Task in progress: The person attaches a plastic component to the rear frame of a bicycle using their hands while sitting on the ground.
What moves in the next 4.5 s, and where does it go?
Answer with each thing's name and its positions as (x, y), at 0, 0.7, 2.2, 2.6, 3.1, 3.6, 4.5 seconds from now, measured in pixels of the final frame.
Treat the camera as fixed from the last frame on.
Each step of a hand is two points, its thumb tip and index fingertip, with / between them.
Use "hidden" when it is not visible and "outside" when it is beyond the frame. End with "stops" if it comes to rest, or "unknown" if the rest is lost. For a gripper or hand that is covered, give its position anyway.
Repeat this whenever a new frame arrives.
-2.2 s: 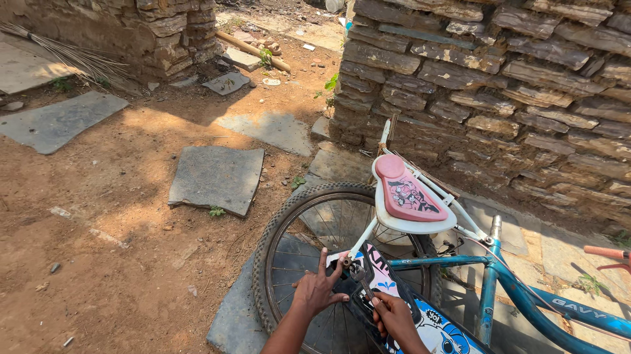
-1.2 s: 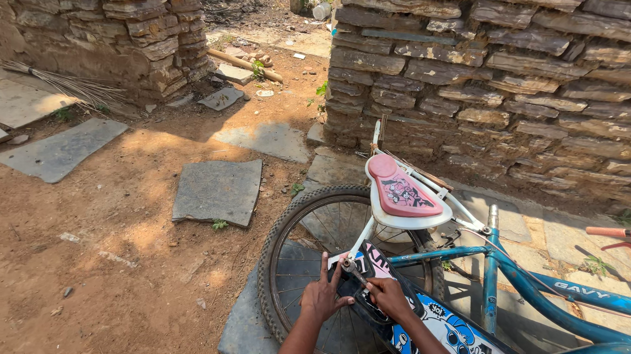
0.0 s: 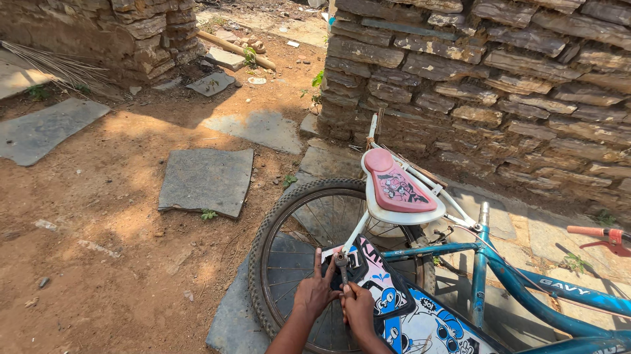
metal wrench: (344, 278) (324, 292) (363, 275) (364, 271) (366, 264) (347, 275) (351, 270)
small metal axle nut: (341, 260) (341, 259) (351, 255) (351, 255) (352, 252) (345, 257) (344, 253)
left hand: (343, 296)/(333, 254) (316, 271)/(323, 253) (343, 275)/(334, 246) (343, 276)/(343, 248) (358, 288)/(344, 245) (344, 292)/(335, 250) (341, 293)/(335, 250)
right hand: (345, 287)/(340, 287) (329, 282)/(320, 284) (371, 283)/(365, 291) (374, 274)/(372, 283) (373, 267)/(375, 273) (349, 284)/(346, 291) (356, 276)/(352, 286)

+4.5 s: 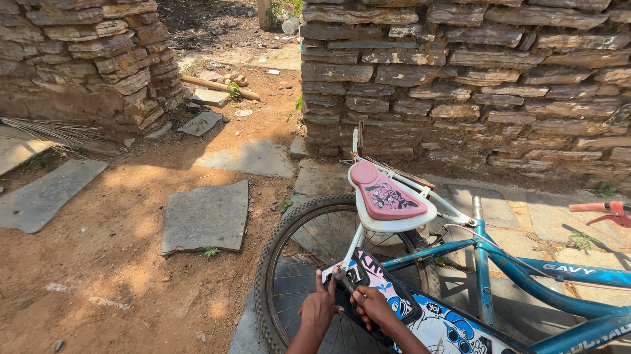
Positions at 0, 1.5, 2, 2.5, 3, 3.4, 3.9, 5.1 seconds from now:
metal wrench: (350, 287) (366, 273) stops
left hand: (344, 313)/(332, 270) (348, 289)/(331, 271) (343, 277)/(338, 274) (344, 281)/(329, 269) (334, 281)/(341, 268) (345, 280)/(335, 273) (334, 274)/(326, 275) (343, 281)/(341, 272)
right hand: (355, 293)/(354, 304) (372, 281)/(372, 280) stops

